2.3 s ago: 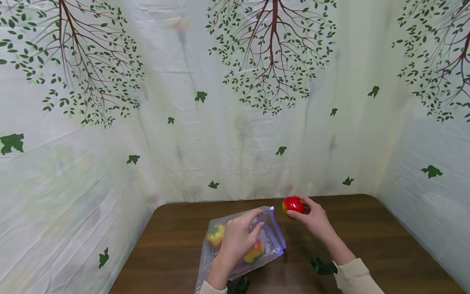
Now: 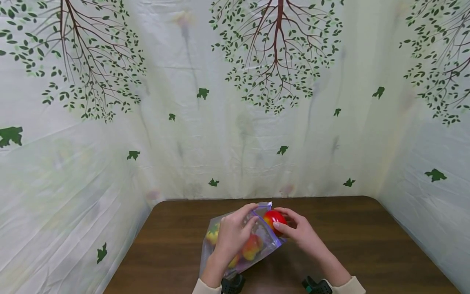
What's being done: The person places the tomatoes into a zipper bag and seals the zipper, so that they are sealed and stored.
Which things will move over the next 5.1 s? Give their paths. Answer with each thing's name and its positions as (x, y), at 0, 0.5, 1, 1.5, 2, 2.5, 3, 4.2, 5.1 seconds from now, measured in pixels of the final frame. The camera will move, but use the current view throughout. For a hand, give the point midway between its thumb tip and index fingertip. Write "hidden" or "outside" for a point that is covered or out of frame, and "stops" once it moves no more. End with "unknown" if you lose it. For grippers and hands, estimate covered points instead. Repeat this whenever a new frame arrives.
red tomato: (274, 221) (271, 224) (267, 228) (252, 229) (256, 235) (261, 240) (266, 246) stops
clear zipper bag with purple seal: (239, 243) (241, 243) (241, 244) (240, 246) (240, 245) (242, 246) (243, 247) (247, 252) (248, 254)
left hand: (252, 212) (255, 214) (254, 214) (254, 215) (253, 215) (256, 217) (262, 220) (276, 231) (290, 253)
right hand: (267, 216) (264, 219) (262, 219) (257, 226) (258, 224) (277, 216) (274, 218) (276, 219) (278, 222)

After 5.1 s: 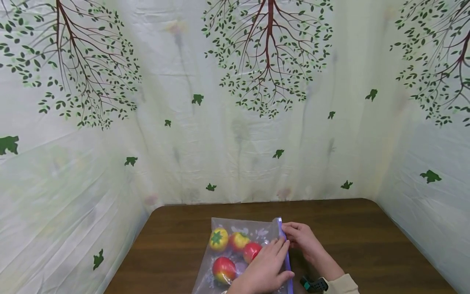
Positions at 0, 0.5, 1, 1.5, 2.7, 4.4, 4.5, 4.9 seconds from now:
left hand: (285, 257) (287, 270) (285, 281) outside outside outside unknown
right hand: (274, 226) (275, 231) (277, 231) (277, 232) (283, 229) (279, 228) stops

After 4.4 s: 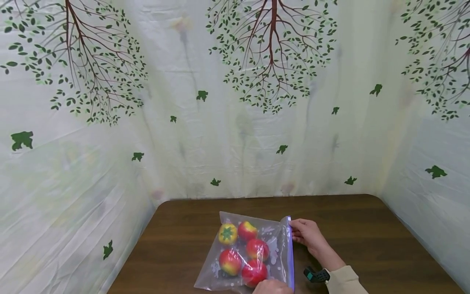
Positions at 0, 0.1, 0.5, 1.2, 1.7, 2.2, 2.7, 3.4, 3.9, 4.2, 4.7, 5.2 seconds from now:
right hand: (282, 223) (282, 223) (282, 221) (281, 221) (281, 222) (280, 221) (280, 220) (278, 222) (274, 226) stops

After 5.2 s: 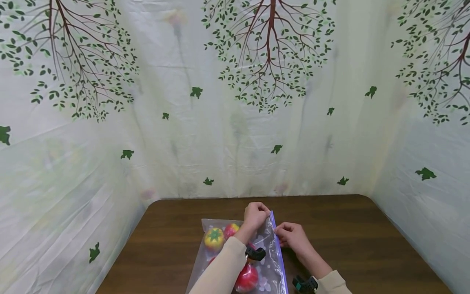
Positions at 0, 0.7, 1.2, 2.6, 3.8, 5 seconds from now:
right hand: (267, 229) (266, 235) (266, 238) (267, 247) (269, 257) (271, 264)

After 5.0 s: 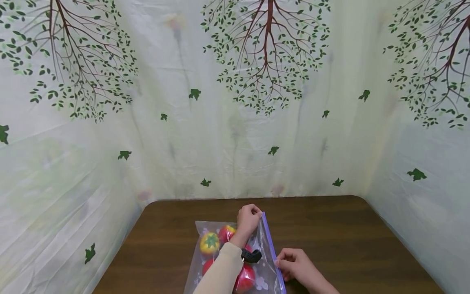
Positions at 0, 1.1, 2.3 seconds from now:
right hand: (268, 264) (271, 273) (281, 293)

